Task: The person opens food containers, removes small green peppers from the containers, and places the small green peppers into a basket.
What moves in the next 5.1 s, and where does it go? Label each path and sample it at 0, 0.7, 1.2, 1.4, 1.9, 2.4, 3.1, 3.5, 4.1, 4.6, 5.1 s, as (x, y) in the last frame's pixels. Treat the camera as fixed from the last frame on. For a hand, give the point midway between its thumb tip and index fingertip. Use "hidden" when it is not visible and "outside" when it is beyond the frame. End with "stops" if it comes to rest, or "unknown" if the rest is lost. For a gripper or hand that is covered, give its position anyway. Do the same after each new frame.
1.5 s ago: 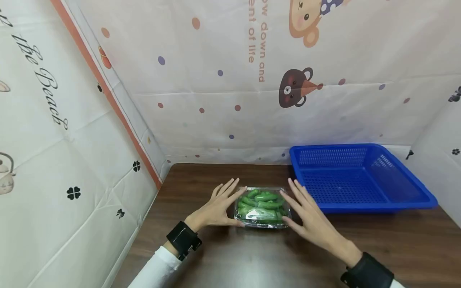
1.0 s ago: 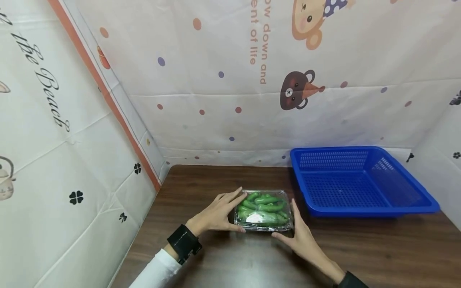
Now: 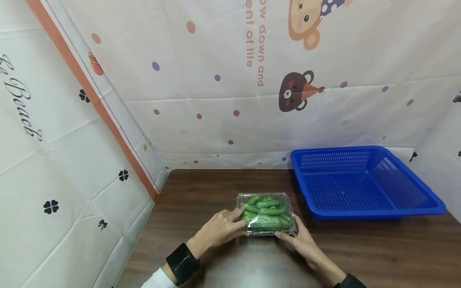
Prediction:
left hand: (246, 233) (240, 234) (243, 231) (244, 227) (241, 212) (244, 218) (243, 218) (245, 219) stops
right hand: (284, 225) (284, 225) (285, 223) (286, 223) (287, 222) (289, 218) (295, 231) (295, 230) (294, 226) (295, 220) (296, 196)

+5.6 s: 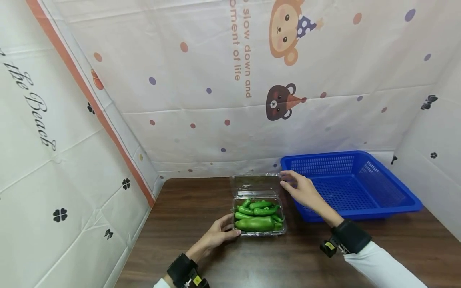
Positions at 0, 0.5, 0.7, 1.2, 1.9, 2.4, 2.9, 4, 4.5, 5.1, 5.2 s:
pair of short green peppers: (262, 207) (262, 207) (262, 207) (262, 207) (259, 207) (259, 207) (258, 207) (258, 204) (257, 203) (260, 184) (264, 181)
right hand: (283, 179) (287, 178) (287, 178) (276, 185) (258, 206) (255, 209) (256, 210) (255, 208) (255, 207) (258, 187) (261, 183)

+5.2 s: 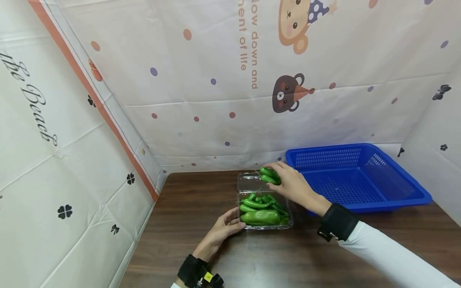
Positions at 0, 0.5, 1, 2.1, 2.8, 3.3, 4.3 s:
pair of short green peppers: (270, 175) (298, 153) (312, 157) (312, 191) (311, 192) (311, 195) (309, 197)
right hand: (268, 177) (296, 153) (310, 157) (310, 189) (309, 189) (312, 191) (281, 163)

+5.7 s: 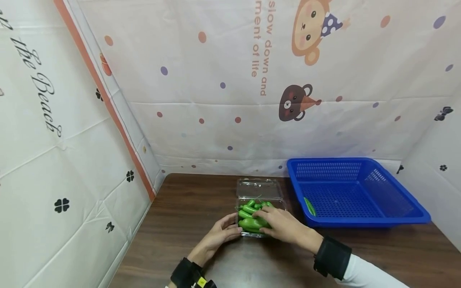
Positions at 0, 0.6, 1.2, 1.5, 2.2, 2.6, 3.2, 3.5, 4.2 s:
thick light green pepper: (258, 224) (258, 224) (261, 197) (268, 179) (307, 151) (315, 155) (320, 163) (324, 167) (327, 180)
right hand: (259, 226) (260, 225) (264, 200) (273, 182) (311, 154) (317, 155) (323, 161) (327, 166) (329, 181)

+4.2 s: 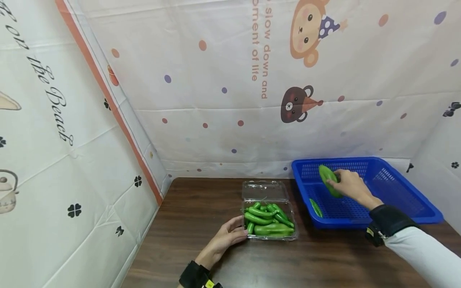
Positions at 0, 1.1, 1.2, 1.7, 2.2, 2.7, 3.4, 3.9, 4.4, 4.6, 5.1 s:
thick light green pepper: (331, 181) (324, 205) (324, 204) (332, 203) stops
pair of slender green peppers: (259, 217) (259, 217) (259, 217) (259, 217) (259, 217) (259, 217) (259, 217) (256, 218) (257, 218) (257, 213) (269, 194)
right hand: (334, 182) (325, 201) (325, 203) (327, 198) (316, 179) (286, 179) (259, 216) (257, 223) (257, 223) (258, 220) (271, 199)

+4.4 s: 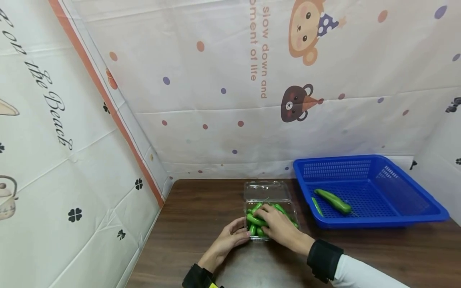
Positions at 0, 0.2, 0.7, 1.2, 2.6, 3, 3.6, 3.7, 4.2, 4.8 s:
pair of slender green peppers: (259, 219) (259, 214) (271, 194) (307, 162) (321, 195) (319, 199) (322, 204) stops
right hand: (259, 224) (260, 221) (272, 200) (308, 165) (323, 194) (319, 199) (322, 200) (322, 196) (303, 161) (271, 197)

